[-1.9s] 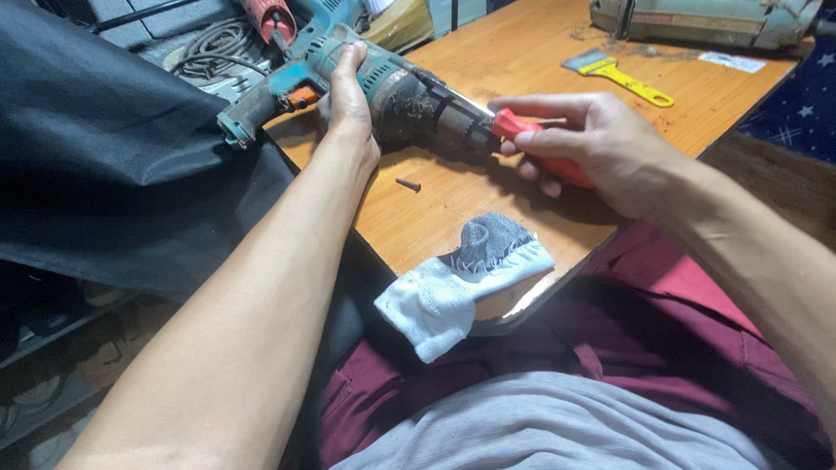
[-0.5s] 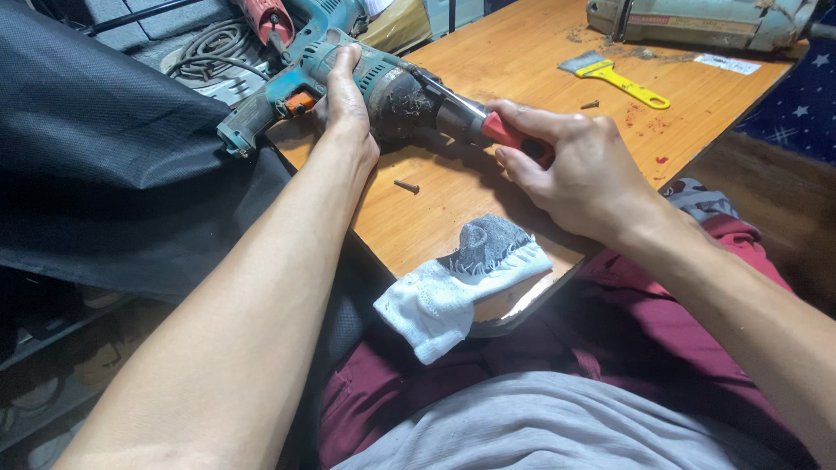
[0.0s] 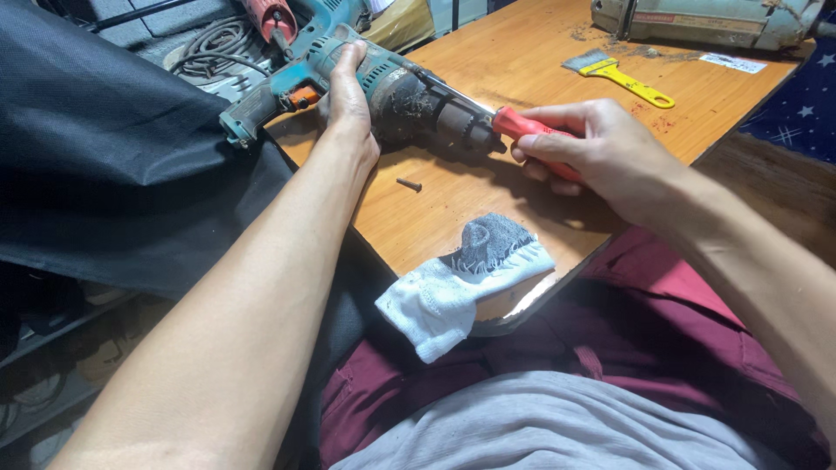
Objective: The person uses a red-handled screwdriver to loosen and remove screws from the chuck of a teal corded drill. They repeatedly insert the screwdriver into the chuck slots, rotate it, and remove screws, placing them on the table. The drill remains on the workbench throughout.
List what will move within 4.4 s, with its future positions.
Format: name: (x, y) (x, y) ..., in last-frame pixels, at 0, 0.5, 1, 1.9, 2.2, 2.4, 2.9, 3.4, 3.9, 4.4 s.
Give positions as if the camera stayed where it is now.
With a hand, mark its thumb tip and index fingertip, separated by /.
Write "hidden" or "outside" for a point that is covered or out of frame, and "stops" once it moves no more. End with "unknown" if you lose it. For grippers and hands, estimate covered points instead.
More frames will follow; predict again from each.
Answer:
right hand: (520, 142)/(502, 130) (505, 149)/(506, 108) (531, 134)/(499, 112) (528, 145)/(504, 115) (528, 129)/(502, 110) (510, 147)/(508, 109) (523, 140)/(509, 123) (502, 155)/(499, 111) (525, 129)/(495, 111) (508, 158)/(496, 104)

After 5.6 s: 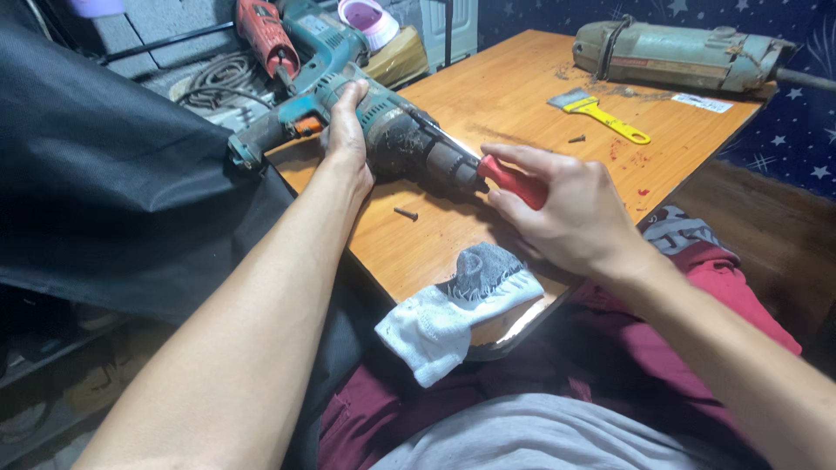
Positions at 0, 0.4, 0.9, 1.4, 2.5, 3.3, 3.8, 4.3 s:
right hand: (493, 195)/(492, 143) (508, 164)/(482, 148) (491, 192)/(483, 143) (511, 169)/(499, 150) (502, 181)/(494, 153) (508, 154)/(480, 154) (491, 169)/(471, 118) (495, 160)/(466, 152)

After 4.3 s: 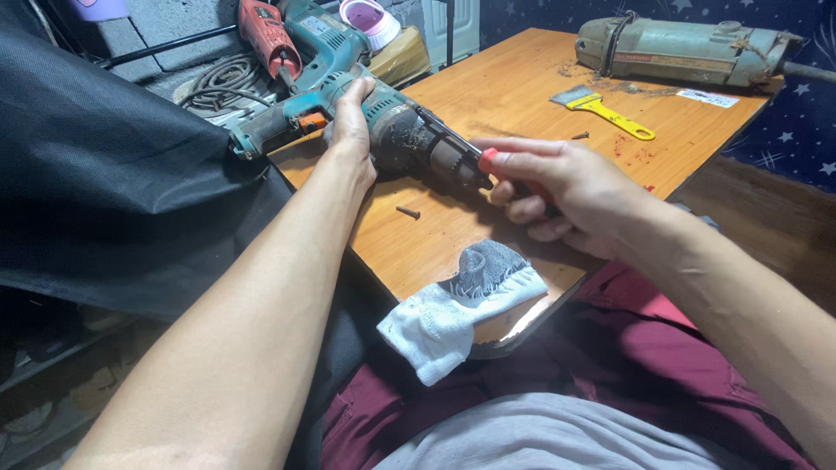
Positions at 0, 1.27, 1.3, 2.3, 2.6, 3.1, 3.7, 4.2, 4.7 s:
red-handled screwdriver: (491, 162) (506, 157) (508, 157) (499, 156) (499, 162) stops
right hand: (498, 157)/(468, 150) (518, 158)/(514, 170) (520, 147)/(517, 182) (509, 154)/(484, 151) (499, 175)/(489, 144) (500, 175)/(497, 146) (507, 170)/(499, 158) (500, 168)/(473, 146) (503, 176)/(502, 125)

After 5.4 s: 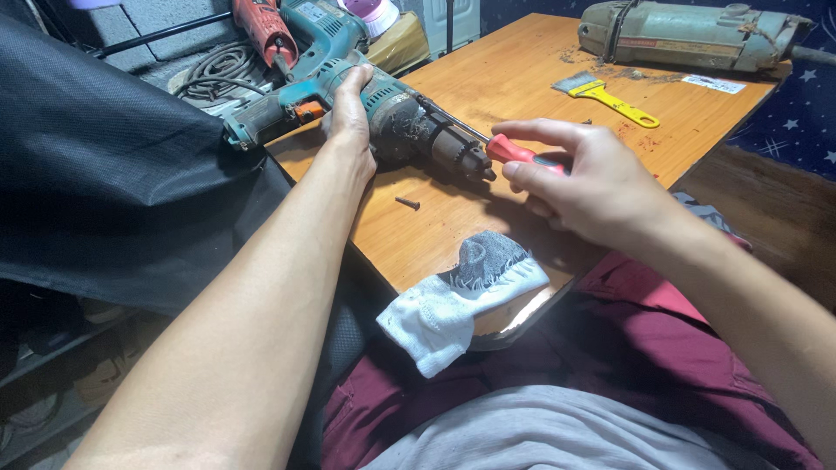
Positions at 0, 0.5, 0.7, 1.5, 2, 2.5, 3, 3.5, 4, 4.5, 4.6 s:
teal corded drill: (374, 106) (373, 106) (374, 106) (374, 107) (374, 107) (374, 103) (372, 104) (367, 113) (364, 115) (358, 118) (356, 119)
left hand: (366, 64)/(374, 85) (364, 62)/(371, 87) (367, 62)/(373, 83) (369, 64)/(373, 84) (367, 63)/(375, 86) (365, 58)/(385, 78) (372, 67)/(354, 93) (355, 84)/(337, 120) (389, 85)/(401, 82) (389, 104)/(402, 89) (390, 106)/(401, 91)
right hand: (516, 161)/(513, 147) (503, 173)/(496, 128) (515, 142)/(488, 136) (519, 135)/(496, 156) (531, 123)/(503, 137) (514, 167)/(509, 126) (511, 163)/(509, 128) (506, 145)/(497, 122) (503, 137)/(492, 122) (494, 144)/(489, 134) (506, 139)/(493, 140)

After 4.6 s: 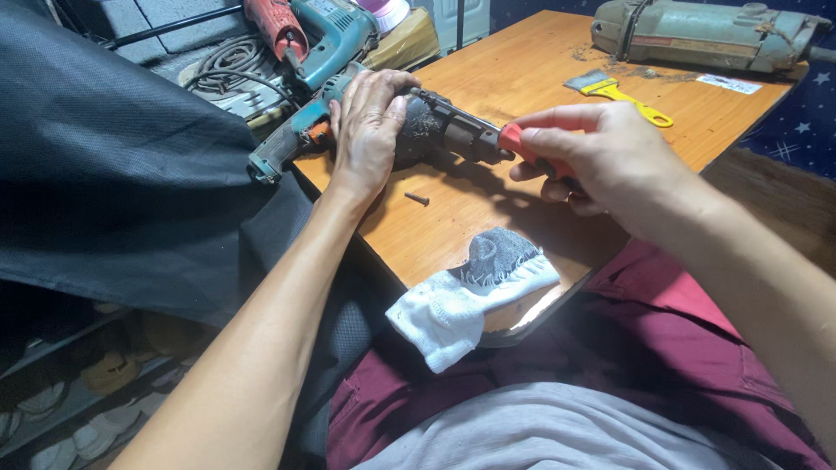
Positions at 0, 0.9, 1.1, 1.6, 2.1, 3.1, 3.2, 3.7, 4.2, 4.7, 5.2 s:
red-handled screwdriver: (513, 138) (516, 132) (519, 135) (517, 137) (518, 133) (518, 131) stops
left hand: (402, 101)/(414, 86) (429, 102)/(432, 93) (430, 102)/(429, 93) (429, 120)/(430, 95) (434, 120)/(432, 84) (435, 119)/(430, 79) (432, 121)/(409, 55) (438, 120)/(433, 80) (439, 116)/(436, 91) (436, 119)/(437, 94) (438, 117)/(439, 83)
right hand: (521, 135)/(506, 137) (518, 143)/(514, 118) (518, 146)/(514, 120) (522, 156)/(516, 121) (530, 130)/(508, 137) (524, 134)/(527, 120) (538, 119)/(521, 128) (517, 141)/(515, 112) (527, 145)/(523, 112) (526, 136)/(533, 120) (528, 137)/(527, 131)

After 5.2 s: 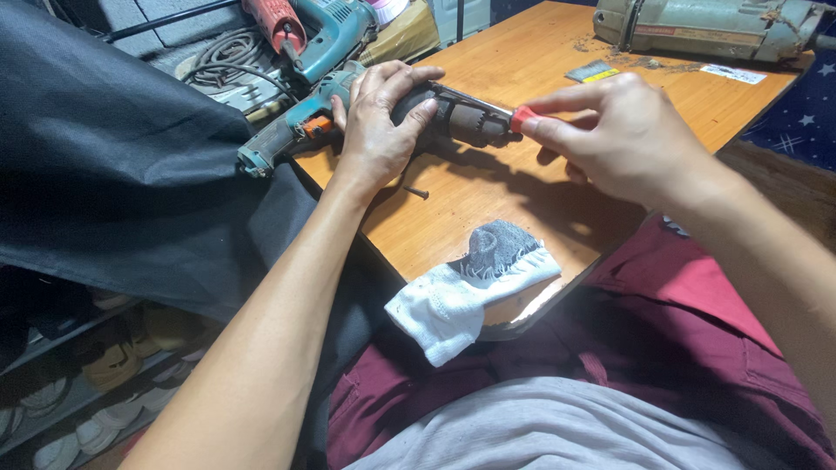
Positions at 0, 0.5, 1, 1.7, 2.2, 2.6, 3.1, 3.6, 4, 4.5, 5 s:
left hand: (437, 109)/(438, 74) (435, 109)/(410, 45) (438, 111)/(436, 68) (438, 109)/(437, 85) (438, 107)/(438, 86) (438, 108)/(441, 86) (440, 108)/(442, 78) (438, 111)/(428, 61) (440, 108)/(437, 84) stops
right hand: (529, 128)/(528, 122) (548, 110)/(530, 121) (523, 137)/(516, 98) (519, 137)/(510, 96) (526, 127)/(539, 101) (527, 125)/(553, 135) (527, 120)/(550, 122) (530, 113)/(545, 120) (532, 135)/(549, 108) (535, 126)/(551, 111) (530, 124)/(546, 101)

